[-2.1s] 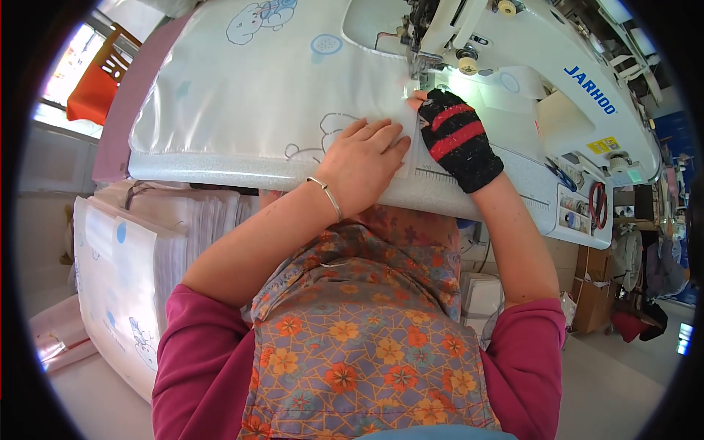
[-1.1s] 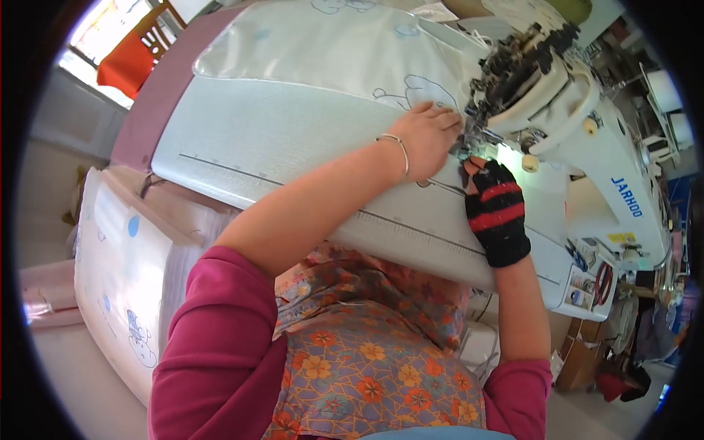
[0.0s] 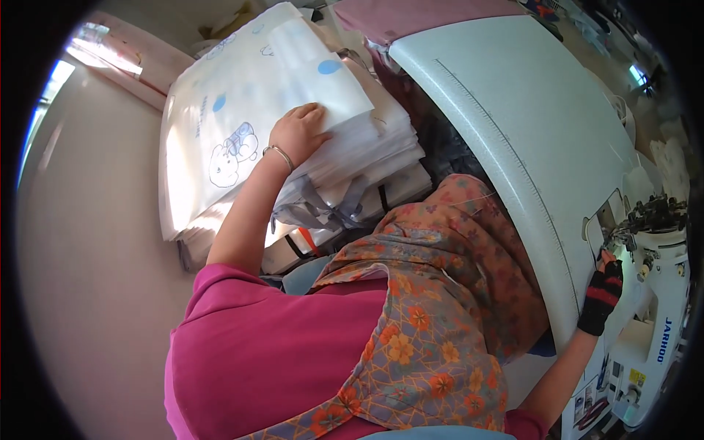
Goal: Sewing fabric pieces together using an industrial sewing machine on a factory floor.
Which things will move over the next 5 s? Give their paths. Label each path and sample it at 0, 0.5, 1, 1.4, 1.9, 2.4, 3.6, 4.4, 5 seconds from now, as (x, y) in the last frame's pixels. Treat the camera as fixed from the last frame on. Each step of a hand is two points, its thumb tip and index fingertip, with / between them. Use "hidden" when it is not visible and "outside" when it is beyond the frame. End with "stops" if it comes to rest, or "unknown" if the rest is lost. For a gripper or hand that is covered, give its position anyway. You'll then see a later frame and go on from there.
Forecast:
white cartoon-printed fabric panel: (244, 104) (242, 105) (241, 106) (242, 104) (241, 104) (235, 109) (421, 104) (513, 146) (509, 163)
left hand: (328, 135)/(320, 106) (315, 111)/(314, 111) (312, 113)/(311, 111) (322, 123)/(320, 114) (307, 106)/(304, 107) (259, 73)/(263, 71) (585, 166)/(584, 155) (604, 159)/(608, 148) (598, 164)/(595, 155)
right hand: (605, 264)/(603, 254) (606, 266)/(604, 257) (606, 265)/(604, 256) (607, 266)/(605, 256) (606, 269)/(605, 258) (602, 267)/(601, 254) (476, 260)/(486, 238) (557, 239)/(577, 229) (548, 237)/(563, 222)

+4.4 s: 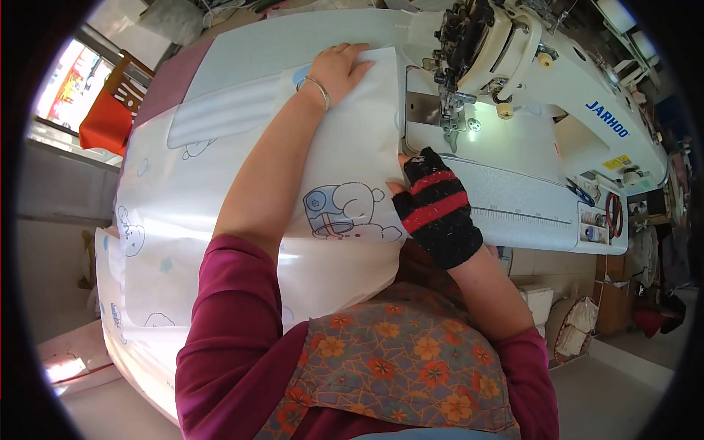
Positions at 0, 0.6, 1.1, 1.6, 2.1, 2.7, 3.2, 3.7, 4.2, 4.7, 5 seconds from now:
white cartoon-printed fabric panel: (259, 209) (275, 214) (279, 212) (273, 213) (273, 209) (256, 220) (295, 240) (287, 244) (276, 221) (285, 190) (292, 170)
left hand: (369, 61)/(364, 47) (374, 69)/(365, 65) (375, 64)/(374, 53) (370, 67)/(363, 63) (382, 92)/(376, 78) (392, 117)/(389, 91) (437, 147)/(437, 116) (435, 132)/(432, 108) (427, 145)/(430, 124) (435, 156)/(433, 125) (438, 158)/(435, 126)
right hand: (396, 186)/(401, 158) (389, 193)/(386, 167) (393, 149)/(392, 128) (386, 171)/(378, 161) (391, 163)/(389, 134) (367, 225)/(364, 226) (417, 274)/(408, 259) (412, 277)/(409, 256) (404, 278)/(400, 257) (403, 270)/(400, 253) (406, 260)/(403, 245)

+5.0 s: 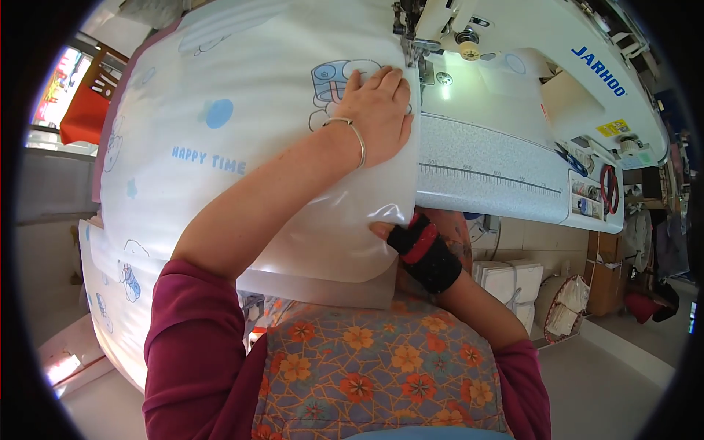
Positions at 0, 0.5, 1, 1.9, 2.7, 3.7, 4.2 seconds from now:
white cartoon-printed fabric panel: (244, 137) (248, 116) (267, 122) (265, 115) (259, 92) (244, 80) (233, 136)
left hand: (405, 116)/(401, 83) (399, 113)/(396, 78) (274, 125)/(272, 99) (361, 212)/(379, 170) (179, 189)/(191, 157) (199, 184)/(204, 158) (257, 255)/(262, 229)
right hand: (370, 230)/(368, 214) (383, 216)/(382, 200) (389, 209)/(387, 195) (433, 216)/(429, 206) (425, 180)/(398, 159) (397, 129)/(402, 90) (401, 121)/(407, 89)

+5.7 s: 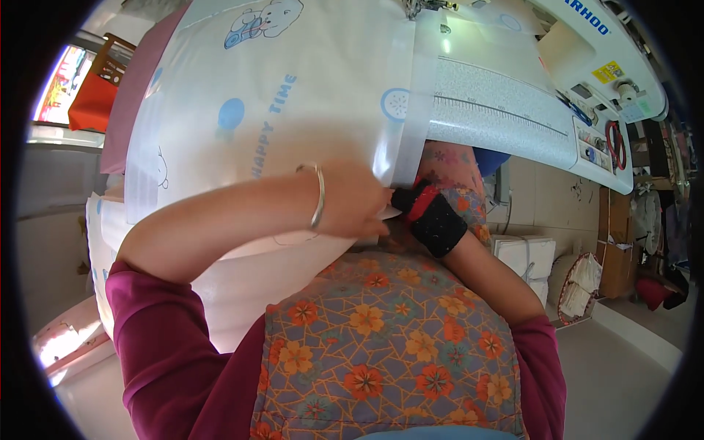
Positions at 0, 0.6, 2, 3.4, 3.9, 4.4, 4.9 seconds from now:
white cartoon-printed fabric panel: (269, 154) (268, 160) (271, 93) (270, 83) (274, 81) (272, 69) (259, 69)
left hand: (377, 210)/(379, 193) (367, 69)/(367, 46) (393, 62)/(393, 40) (393, 66)/(393, 41) (392, 75)/(392, 49) (398, 68)/(396, 44) (290, 232)/(314, 208)
right hand: (368, 190)/(362, 171) (360, 186)/(360, 159) (373, 187)/(374, 161) (392, 163)/(387, 144) (389, 154)/(386, 142) (389, 150)/(382, 140) (397, 148)/(400, 126)

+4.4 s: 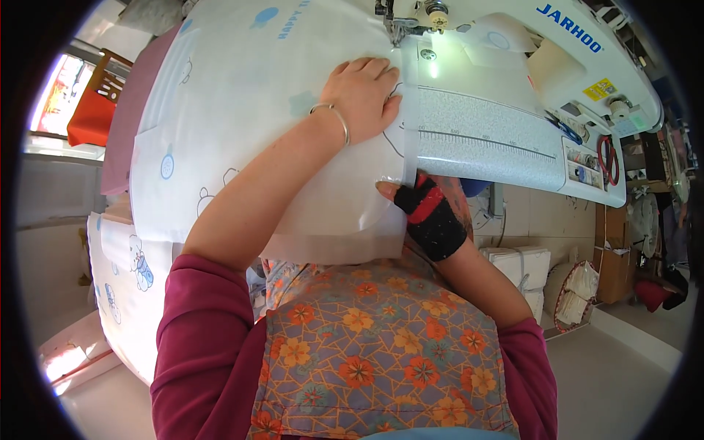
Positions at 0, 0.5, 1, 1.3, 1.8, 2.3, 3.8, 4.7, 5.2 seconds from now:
white cartoon-printed fabric panel: (269, 99) (256, 98) (238, 97) (233, 106) (227, 107) (268, 92) (272, 74) (272, 42) (239, 59)
left hand: (394, 96)/(392, 71) (288, 259)/(311, 235) (152, 195)/(154, 185) (143, 200)/(139, 194) (130, 188)/(105, 195) (385, 135)/(387, 99) (193, 175)/(199, 149) (192, 135)/(208, 111) (221, 189)/(233, 167)
right hand: (382, 184)/(376, 172) (390, 181)/(395, 155) (428, 161)/(425, 150) (426, 159)/(422, 145) (404, 173)/(410, 147) (419, 169)/(420, 156) (400, 125)/(393, 104) (389, 101)/(387, 70) (390, 100)/(388, 71)

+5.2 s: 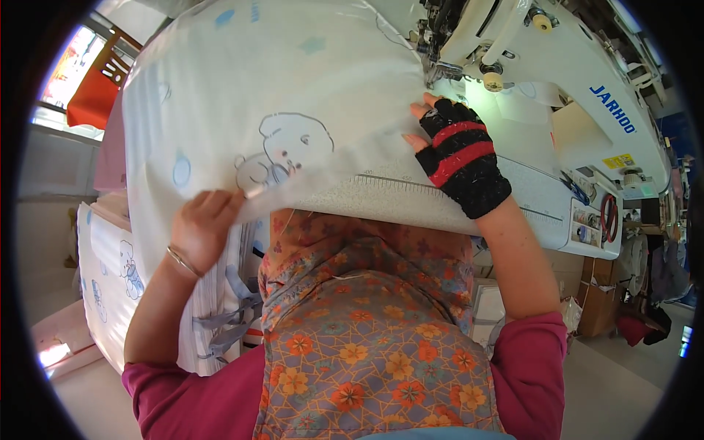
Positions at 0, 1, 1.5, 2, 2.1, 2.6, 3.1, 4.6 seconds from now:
white cartoon-printed fabric panel: (259, 71) (257, 140) (233, 180) (228, 191) (238, 184) (247, 180) (244, 179) (257, 133)
left hand: (226, 214)/(240, 193) (330, 266)/(336, 262) (342, 274)/(352, 263) (405, 119)/(412, 104) (408, 105)/(415, 88) (415, 103)/(418, 80) (416, 120)/(420, 91) (415, 160)/(412, 112)
right hand: (415, 142)/(418, 110) (415, 149)/(421, 122) (391, 217)/(385, 213) (351, 261)/(349, 235) (358, 263)/(358, 235) (383, 248)/(385, 223) (378, 245)/(381, 220) (393, 254)/(403, 218)

